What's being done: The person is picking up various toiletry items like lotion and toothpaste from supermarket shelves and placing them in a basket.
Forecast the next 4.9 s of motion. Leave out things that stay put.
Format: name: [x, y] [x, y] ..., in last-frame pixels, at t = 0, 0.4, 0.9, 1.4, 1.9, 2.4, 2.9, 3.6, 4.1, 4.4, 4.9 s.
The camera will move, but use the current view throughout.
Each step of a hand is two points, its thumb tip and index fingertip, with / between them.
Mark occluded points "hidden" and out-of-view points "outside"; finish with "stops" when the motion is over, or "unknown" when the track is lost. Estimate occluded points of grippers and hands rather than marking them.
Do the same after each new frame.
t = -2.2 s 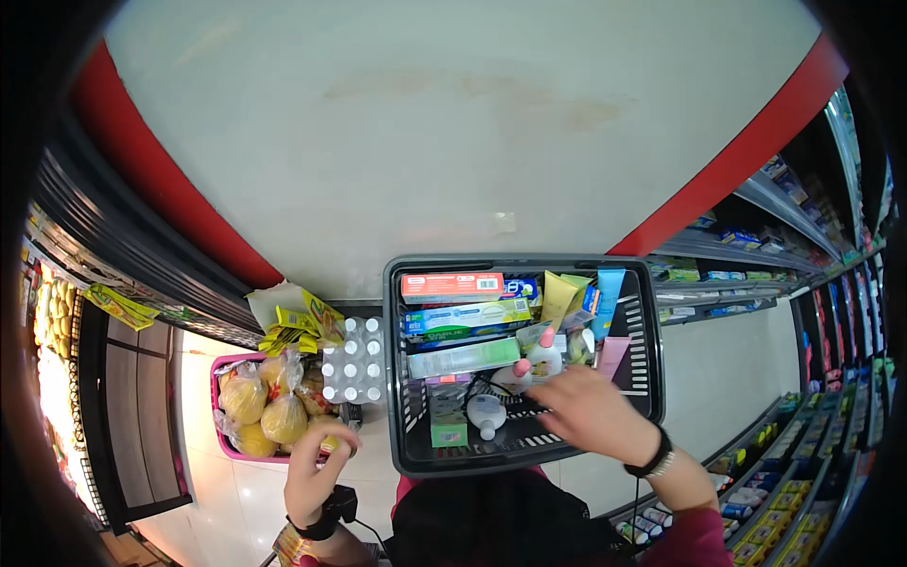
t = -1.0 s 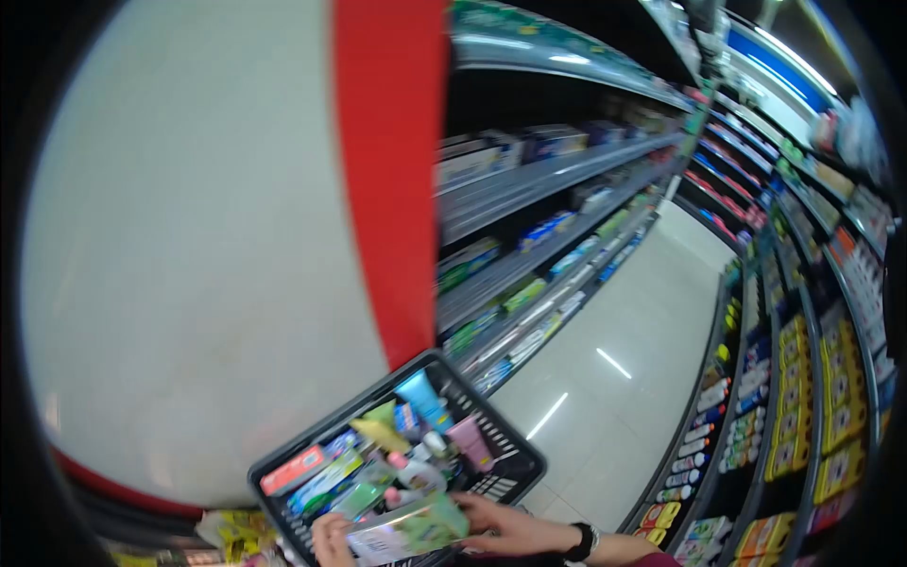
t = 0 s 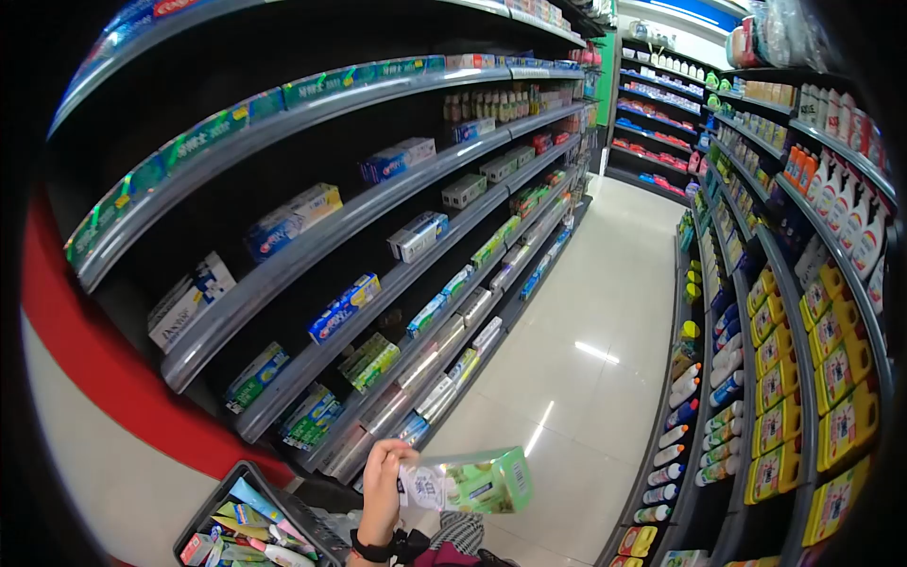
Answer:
green and silver toothpaste box: [416, 439] [503, 343] [508, 272] [511, 187] [489, 182] [485, 183] [484, 186] [495, 204] [495, 204] [495, 204] hidden

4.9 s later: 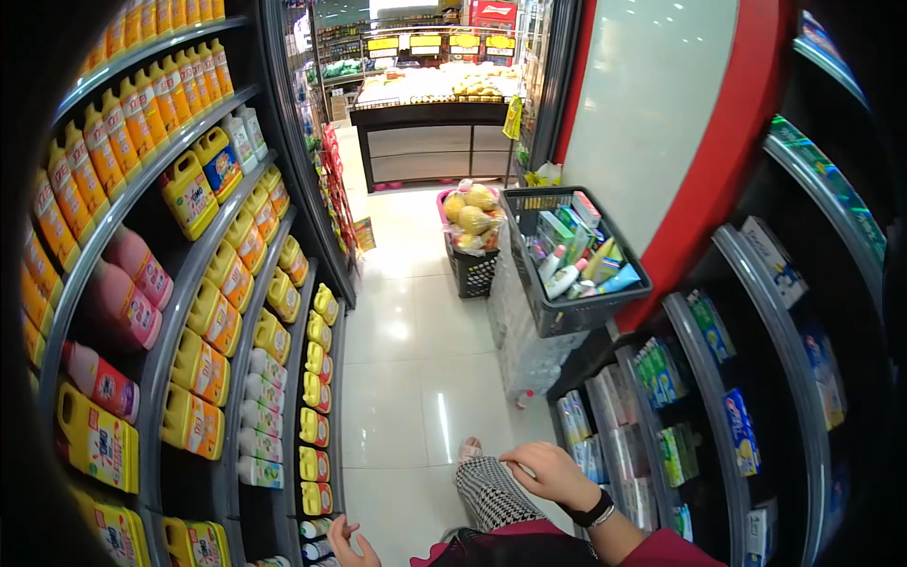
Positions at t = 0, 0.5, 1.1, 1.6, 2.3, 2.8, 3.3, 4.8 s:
green and silver toothpaste box: [556, 228] [556, 228] [556, 228] [560, 223] [547, 207] [550, 201] [534, 257] outside
left hand: [358, 535]/[344, 516] [400, 278]/[400, 255] [439, 170]/[446, 161] [461, 149]/[468, 143] [548, 142]/[561, 137] [564, 143]/[568, 150] [555, 164]/[556, 179] [657, 531]/[664, 532]
right hand: [512, 462]/[507, 457] [507, 262]/[505, 258] [498, 175]/[500, 174] [543, 181]/[550, 175] [569, 160]/[575, 153] [574, 151]/[587, 151] [535, 170]/[551, 177] outside

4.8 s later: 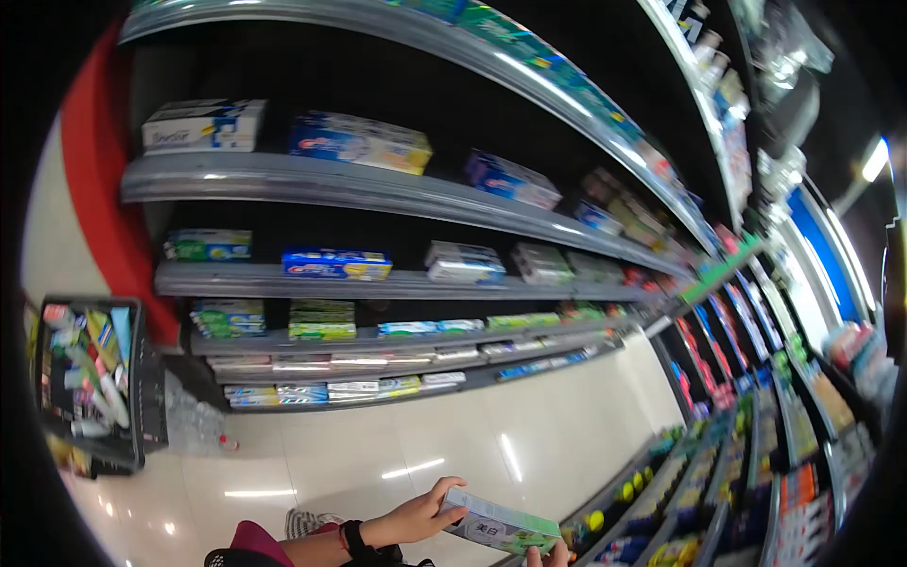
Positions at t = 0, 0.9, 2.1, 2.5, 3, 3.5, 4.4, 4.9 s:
green and silver toothpaste box: [499, 524] [649, 399] [623, 266] [617, 270] [613, 274] [612, 278] [605, 282] [605, 282]
left hand: [463, 508]/[460, 484] [651, 396]/[643, 378] [624, 275]/[618, 258] [619, 277]/[614, 262] [618, 275]/[614, 264] [620, 269]/[613, 260] [630, 288]/[625, 279] [616, 367]/[612, 365]
right hand: [532, 551]/[548, 535] [657, 415]/[660, 408] [638, 270]/[641, 262] [632, 273]/[635, 264] [628, 277]/[630, 269] [625, 283]/[627, 271] [635, 286]/[639, 273] [631, 314]/[629, 309]

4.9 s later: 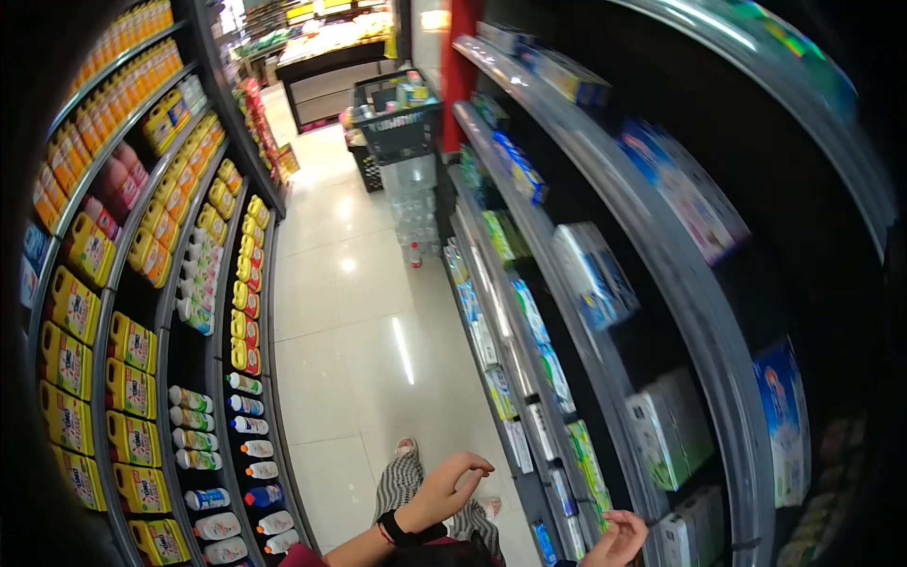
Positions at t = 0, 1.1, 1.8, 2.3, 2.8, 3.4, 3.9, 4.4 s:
green and silver toothpaste box: hidden hidden [403, 115] [403, 115] [403, 115] [403, 115] [407, 113] [393, 86]
left hand: [482, 472]/[489, 466] [126, 186]/[135, 170] [235, 94]/[239, 90] [249, 102]/[252, 100] [288, 82]/[291, 81] [350, 54]/[353, 52] [368, 49]/[371, 47] [385, 47]/[391, 46]
right hand: [616, 525]/[627, 518] [283, 265]/[281, 259] [325, 139]/[325, 138] [300, 97]/[301, 96] [320, 75]/[322, 75] [374, 57]/[379, 57] [400, 84]/[406, 80] [390, 54]/[399, 51]

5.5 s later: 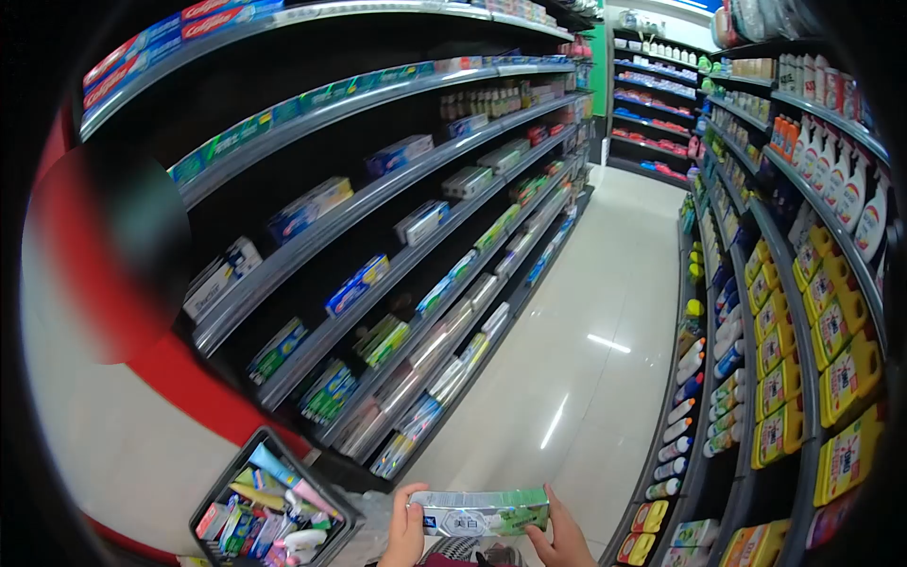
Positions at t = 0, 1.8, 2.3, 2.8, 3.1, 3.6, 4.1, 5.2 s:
green and silver toothpaste box: [479, 512] hidden [582, 170] [563, 157] [551, 146] stops

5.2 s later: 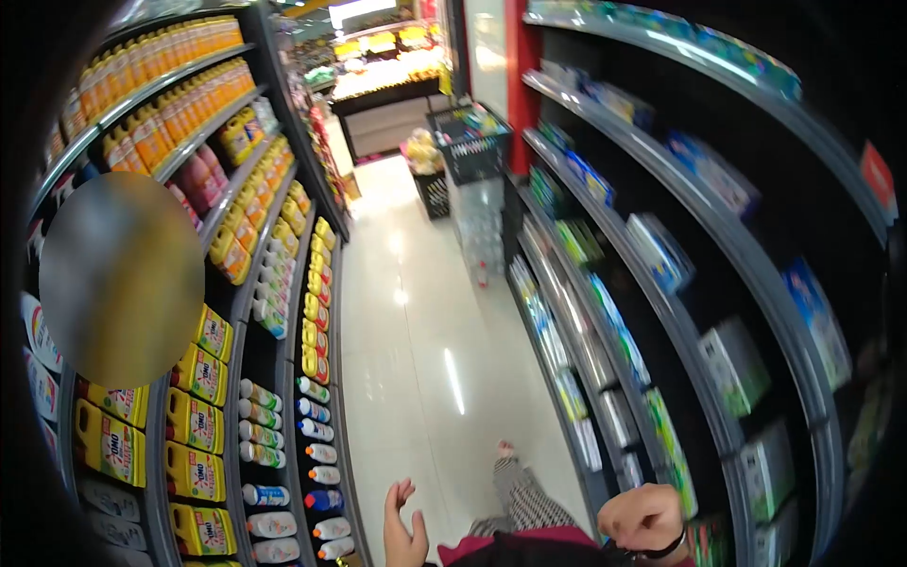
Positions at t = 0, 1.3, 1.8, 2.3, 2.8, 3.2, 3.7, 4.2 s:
white bottle with pink cap: hidden hidden hidden [438, 88] [456, 105] [459, 105] [442, 74] [440, 74]
left hand: [416, 513]/[397, 484] [308, 182]/[308, 176] [336, 145]/[337, 141] [400, 95]/[405, 90] [438, 83]/[443, 80] [446, 84]/[451, 82] [438, 83]/[447, 82] [438, 76]/[445, 80]
right hand: [621, 534]/[622, 535] [358, 157]/[364, 157] [378, 129]/[381, 130] [417, 98]/[419, 98] [450, 110]/[456, 110] [457, 109]/[465, 109] [441, 76]/[446, 72] [455, 118]/[456, 116]

